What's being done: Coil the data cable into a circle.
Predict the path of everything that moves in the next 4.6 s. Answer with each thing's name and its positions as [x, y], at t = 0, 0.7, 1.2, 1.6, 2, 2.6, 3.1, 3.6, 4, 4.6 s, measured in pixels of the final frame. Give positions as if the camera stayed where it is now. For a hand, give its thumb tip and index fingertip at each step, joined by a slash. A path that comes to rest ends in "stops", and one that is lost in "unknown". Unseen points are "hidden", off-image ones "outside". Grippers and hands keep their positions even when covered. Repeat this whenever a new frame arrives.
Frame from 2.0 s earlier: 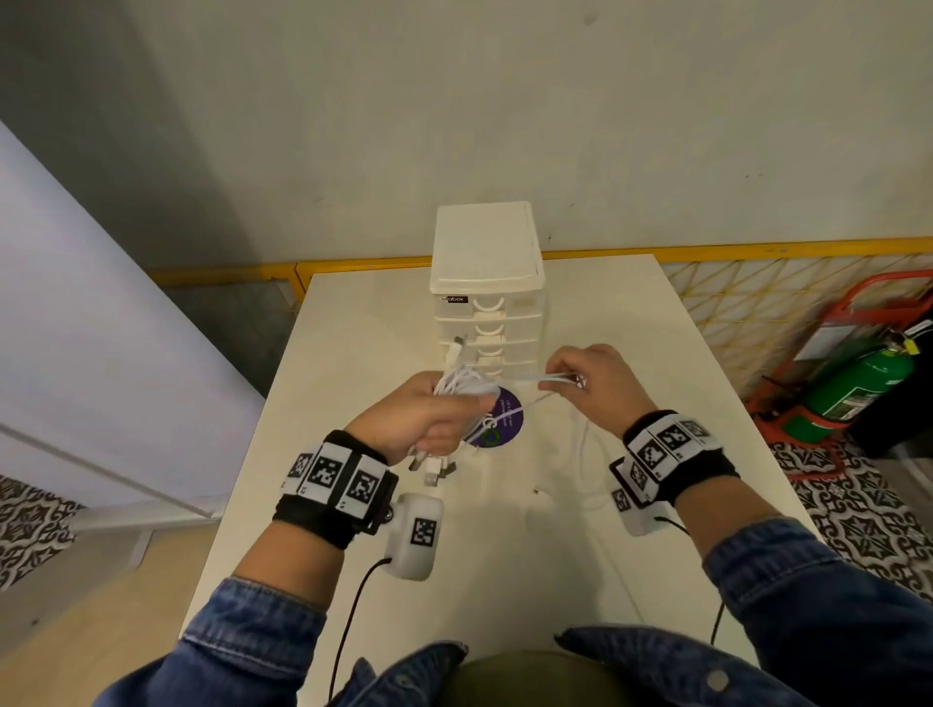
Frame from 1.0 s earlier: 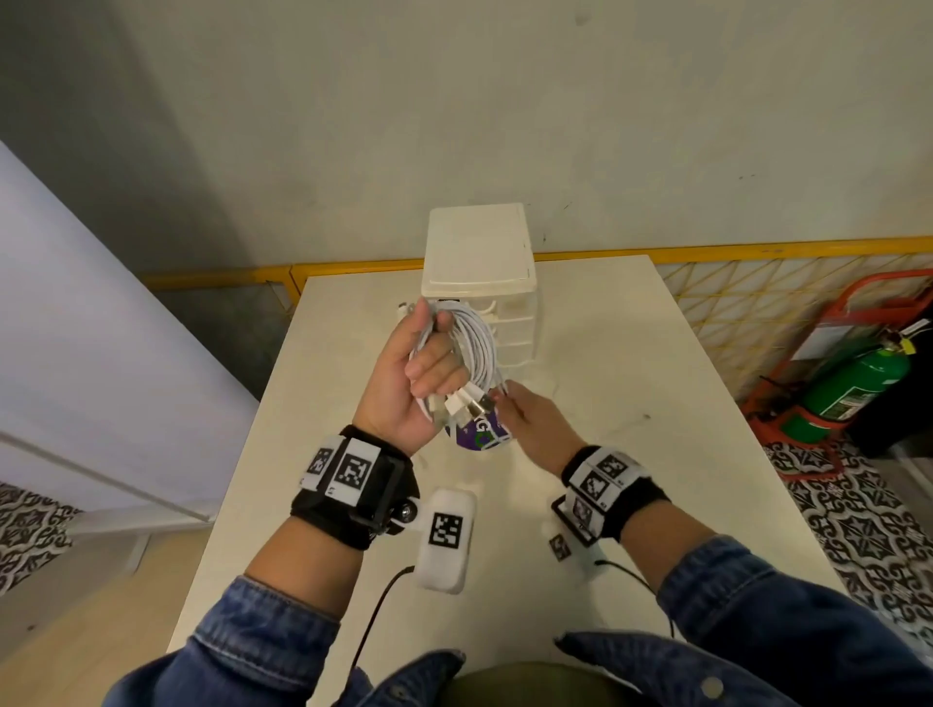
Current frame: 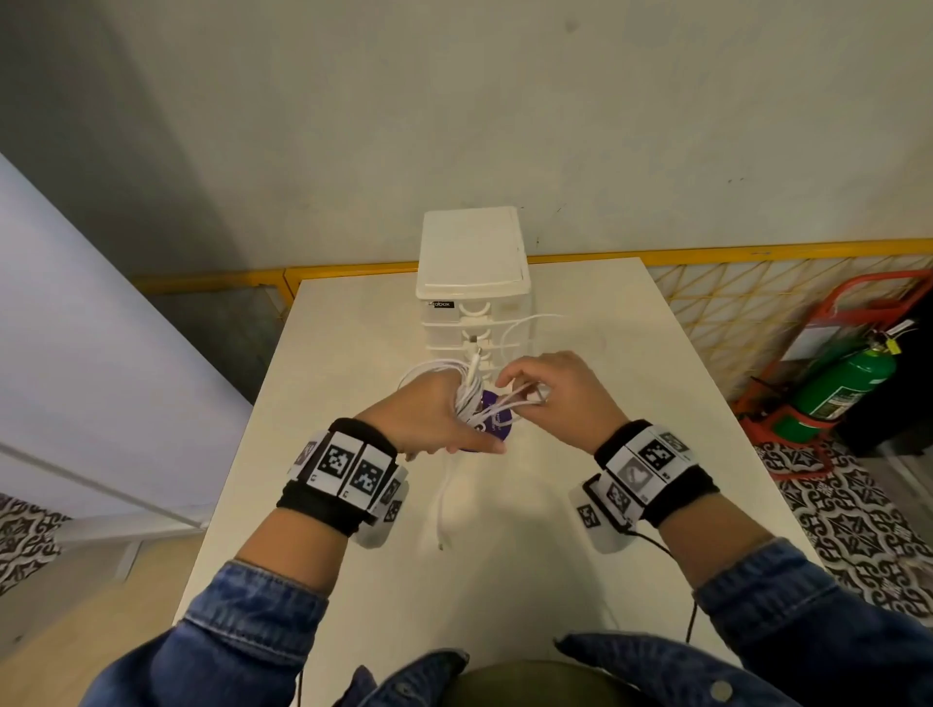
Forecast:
white data cable: [469, 391] [481, 415] [430, 383] [317, 355] [326, 354] [437, 423] [407, 343] [357, 330] [464, 399] [339, 372]
left hand: [504, 437]/[472, 428] [500, 435]/[486, 432] [461, 385]/[442, 399] [359, 352]/[337, 372] [359, 347]/[348, 367] [468, 456]/[438, 454] [345, 288]/[377, 305] [372, 294]/[383, 292] [503, 422]/[479, 440] [374, 359]/[366, 391]
right hand: [507, 409]/[496, 393] [532, 335]/[523, 348] [494, 436]/[491, 415] [581, 422]/[590, 391] [576, 418]/[602, 393] [536, 360]/[520, 360] [483, 461]/[490, 455] [464, 480]/[454, 478] [511, 392]/[504, 385] [606, 391]/[608, 396]

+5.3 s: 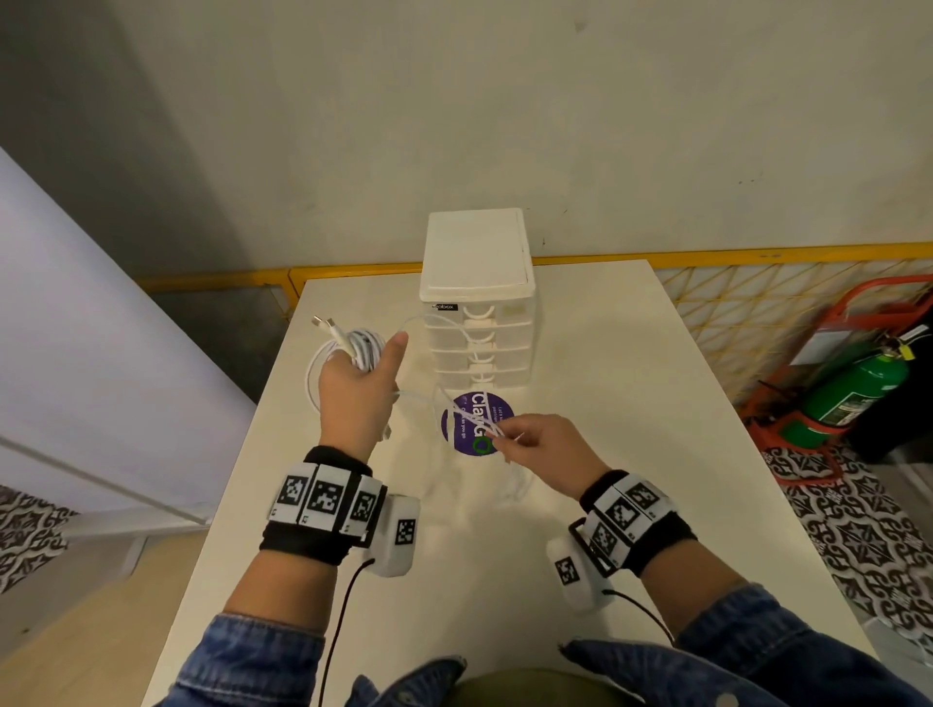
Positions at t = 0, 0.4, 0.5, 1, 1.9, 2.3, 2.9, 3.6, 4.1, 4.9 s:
white data cable: [359, 351] [264, 370] [271, 373] [264, 400] [280, 407] [343, 415] [490, 428] [335, 319] [457, 407] [372, 321]
left hand: [396, 330]/[388, 367] [306, 344]/[304, 376] [309, 347]/[307, 379] [300, 379]/[300, 419] [327, 388]/[320, 423] [382, 402]/[371, 434] [525, 466]/[476, 482] [325, 281]/[355, 293] [483, 395]/[469, 455] [313, 266]/[359, 278]
right hand: [492, 444]/[487, 440] [599, 421]/[594, 422] [612, 425]/[602, 412] [591, 396]/[574, 411] [536, 509]/[520, 502] [507, 472]/[527, 398] [508, 361]/[497, 367] [471, 456]/[476, 452] [510, 376]/[494, 363] [504, 453]/[499, 459]

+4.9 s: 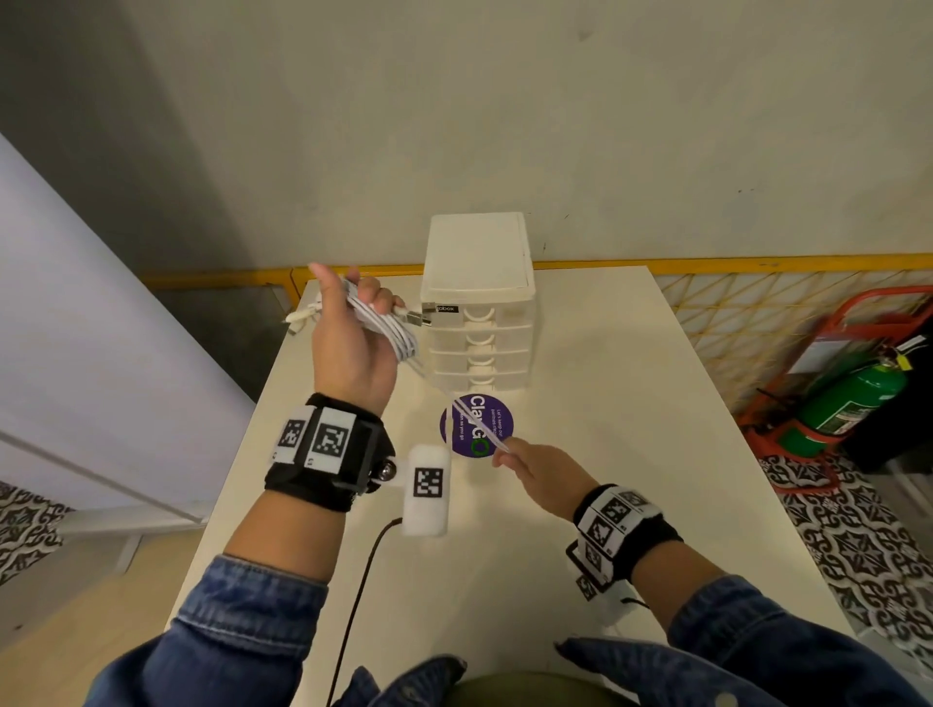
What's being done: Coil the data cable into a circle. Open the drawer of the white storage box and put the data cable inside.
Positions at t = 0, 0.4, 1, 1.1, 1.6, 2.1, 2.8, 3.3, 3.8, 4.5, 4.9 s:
white data cable: [373, 321] [392, 341] [481, 425] [483, 418] [484, 412] [466, 434] [450, 470] [528, 432] [549, 386] [565, 325] [570, 311]
left hand: [316, 266]/[361, 278] [434, 333]/[436, 379] [505, 464]/[500, 457] [507, 460]/[505, 452] [511, 452]/[504, 452] [461, 393]/[466, 389] [466, 458]/[446, 426] [545, 419]/[534, 385] [571, 395]/[542, 358] [476, 317]/[482, 323] [479, 319]/[476, 325]
right hand: [502, 454]/[497, 461] [476, 424]/[477, 433] [474, 403]/[449, 384] [475, 398]/[457, 393] [488, 406]/[472, 377] [461, 370]/[465, 379] [471, 405]/[467, 424] [554, 378]/[535, 399] [557, 340]/[561, 364] [540, 281]/[533, 280] [528, 280]/[530, 277]

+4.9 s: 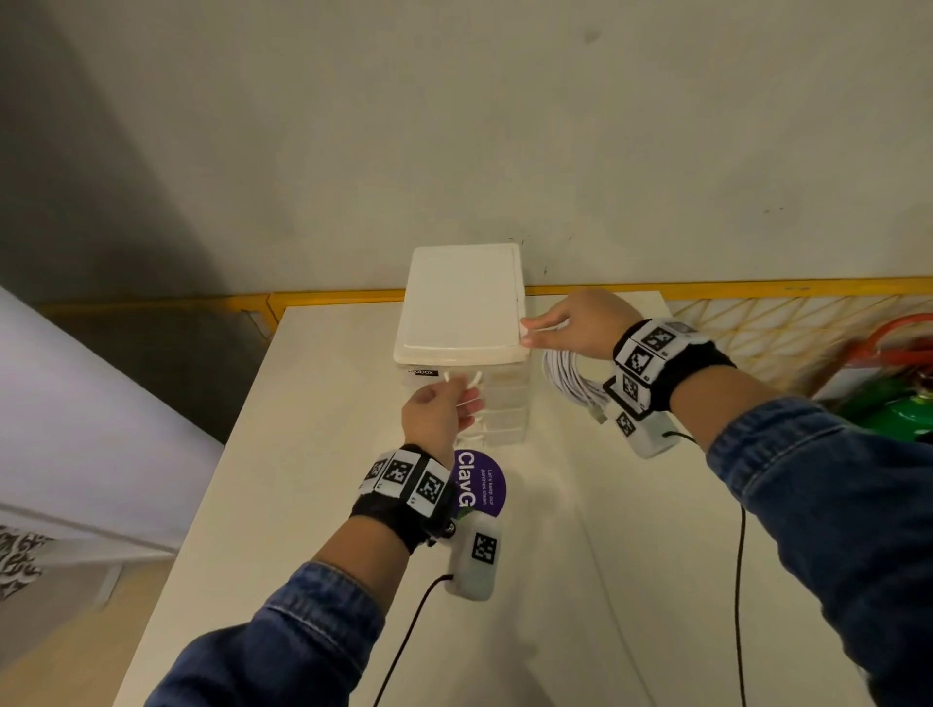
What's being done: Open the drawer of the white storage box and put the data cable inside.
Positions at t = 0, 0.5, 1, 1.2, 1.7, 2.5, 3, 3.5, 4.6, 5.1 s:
white data cable: [571, 376] [563, 396] [553, 401] [556, 409] [472, 414] [451, 438] [474, 445] [474, 433] [454, 439] [459, 405]
translucent plastic drawer with black label: [464, 379] [458, 407] [461, 437] [462, 439] [456, 451] [454, 443] [469, 441] [469, 441] [460, 436] [464, 427]
left hand: [463, 379]/[461, 384] [457, 442]/[458, 449] [458, 498]/[464, 500] [461, 498]/[465, 508] [420, 441]/[402, 450] [453, 492]/[406, 406] [469, 446]/[460, 395] [469, 449]/[467, 421] [437, 359]/[443, 352] [425, 356]/[401, 342]
right hand: [521, 340]/[523, 330] [516, 341]/[520, 326] [519, 339]/[531, 328] [523, 339]/[549, 348] [459, 292]/[498, 346] [448, 358]/[481, 370] [503, 361]/[489, 369] [508, 385]/[508, 390] [507, 509]/[480, 416] [503, 488]/[485, 407]

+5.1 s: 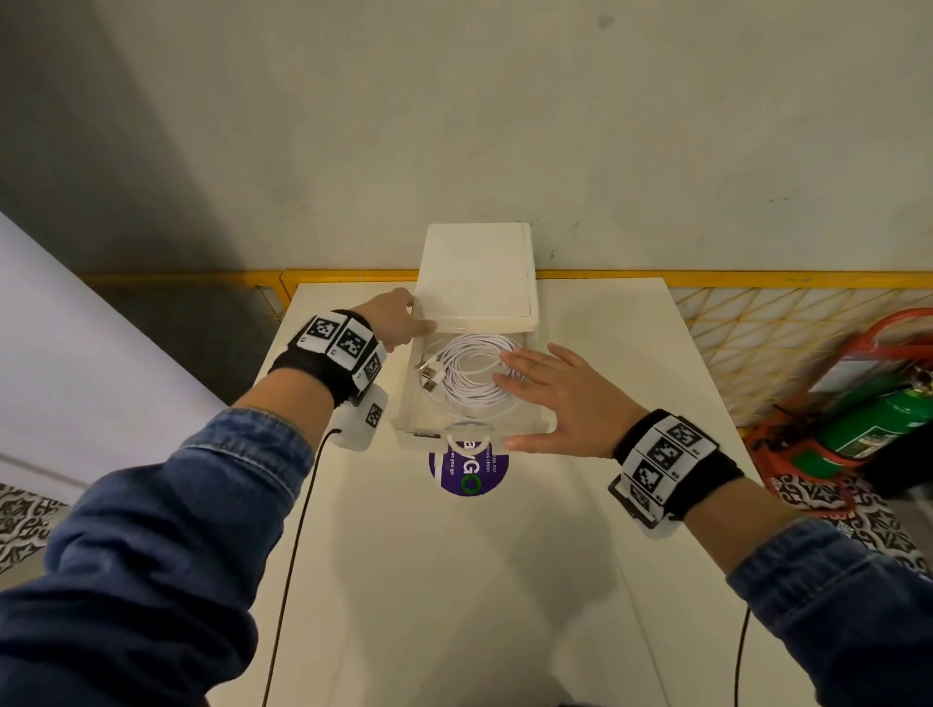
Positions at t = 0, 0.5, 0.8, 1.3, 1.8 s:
translucent plastic drawer with black label: [472, 391] [477, 385] [474, 381] [481, 367] [481, 343]
left hand: [437, 325]/[413, 313] [447, 300]/[437, 318] [444, 301]/[438, 318] [447, 307]/[442, 320] [453, 303]/[439, 282]
right hand: [508, 444]/[492, 373] [512, 435]/[499, 365] [507, 426]/[495, 358] [508, 383]/[529, 304] [488, 352]/[533, 289]

